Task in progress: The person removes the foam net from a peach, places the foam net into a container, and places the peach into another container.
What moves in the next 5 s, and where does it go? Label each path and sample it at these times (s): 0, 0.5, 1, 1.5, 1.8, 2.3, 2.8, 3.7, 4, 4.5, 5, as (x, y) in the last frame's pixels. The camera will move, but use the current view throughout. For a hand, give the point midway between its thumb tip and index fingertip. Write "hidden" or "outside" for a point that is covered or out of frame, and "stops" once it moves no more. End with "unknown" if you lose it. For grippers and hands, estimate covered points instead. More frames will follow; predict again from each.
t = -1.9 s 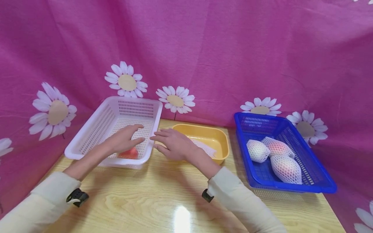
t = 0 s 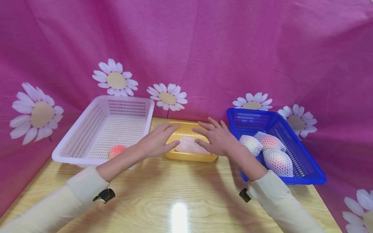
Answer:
left hand: (183, 133) (194, 137) (202, 142) (212, 146) (219, 148) (228, 152) (236, 157) (251, 163) (255, 164) (255, 167) (255, 170)
right hand: (196, 135) (207, 135) (219, 138) (229, 142) (235, 143) (245, 144) (254, 149) (266, 150) (268, 151) (269, 154) (269, 156)

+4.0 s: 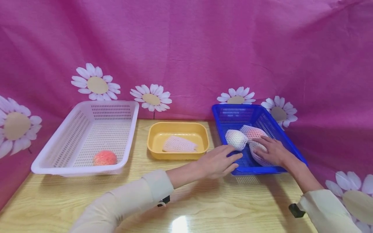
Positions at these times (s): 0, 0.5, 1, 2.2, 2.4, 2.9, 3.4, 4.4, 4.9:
pale yellow-pink peach: (262, 152) (262, 152) (262, 151) (261, 151) (262, 150) (262, 149) (264, 146) (257, 136) (247, 133)
white foam net: (263, 153) (263, 153) (262, 152) (262, 152) (262, 151) (263, 150) (264, 148) (257, 136) (247, 133)
left hand: (240, 158) (241, 160) (241, 163) stops
right hand: (253, 144) (254, 146) (254, 149) (254, 149) (254, 149) (255, 148) (256, 144) (250, 136) (241, 133)

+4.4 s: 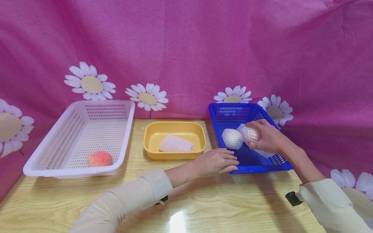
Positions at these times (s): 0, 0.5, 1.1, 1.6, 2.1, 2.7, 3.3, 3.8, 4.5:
pale yellow-pink peach: (254, 135) (244, 133) (230, 128) (223, 128) (216, 128) (208, 131) (202, 137) (196, 149) (191, 161)
white foam net: (254, 136) (244, 133) (230, 129) (222, 129) (215, 130) (207, 132) (201, 138) (195, 150) (190, 162)
left hand: (237, 164) (237, 164) (237, 164) (235, 163) (224, 159) (204, 153) (190, 150) (182, 155) (177, 163)
right hand: (247, 135) (238, 132) (225, 129) (219, 129) (211, 128) (203, 131) (200, 138) (195, 149) (190, 159)

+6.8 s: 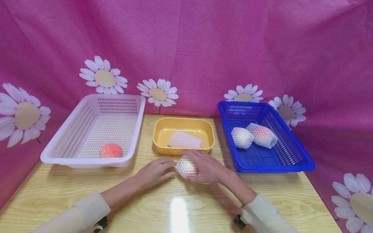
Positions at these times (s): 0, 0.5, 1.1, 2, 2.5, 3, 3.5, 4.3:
left hand: (179, 167) (176, 166) (168, 166) (157, 169) (153, 170) (157, 169) (166, 165) (178, 165)
right hand: (186, 164) (191, 163) (203, 163) (215, 168) (218, 170) (215, 168) (208, 164) (195, 162)

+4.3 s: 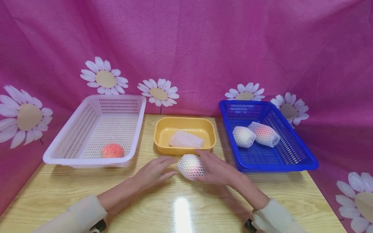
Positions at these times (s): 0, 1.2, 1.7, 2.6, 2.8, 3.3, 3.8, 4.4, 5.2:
pale yellow-pink peach: (192, 166) (191, 160) (190, 157) (188, 154) (188, 155) (187, 156) (182, 159) (169, 146) (154, 140)
white foam net: (192, 167) (190, 161) (188, 158) (185, 156) (185, 158) (184, 159) (182, 161) (183, 146) (189, 130)
left hand: (180, 165) (180, 157) (179, 151) (181, 151) (182, 153) (186, 155) (183, 158) (174, 147) (160, 141)
right hand: (196, 161) (194, 159) (193, 155) (190, 152) (190, 152) (188, 152) (186, 153) (191, 143) (199, 129)

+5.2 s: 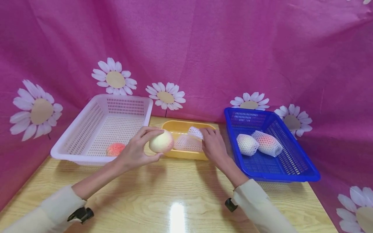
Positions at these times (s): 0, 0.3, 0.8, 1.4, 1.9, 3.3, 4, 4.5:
pale yellow-pink peach: (161, 142) (156, 139) (147, 137) (138, 134) (127, 131) (114, 133) (111, 135) (109, 135)
white foam net: (196, 133) (196, 132) (194, 137) (191, 140) (191, 140) (201, 141) stops
left hand: (167, 143) (162, 141) (153, 138) (143, 135) (133, 132) (121, 133) (118, 134) (115, 135)
right hand: (204, 134) (205, 134) (202, 139) (198, 139) (200, 141) (181, 127) (157, 135) (144, 139)

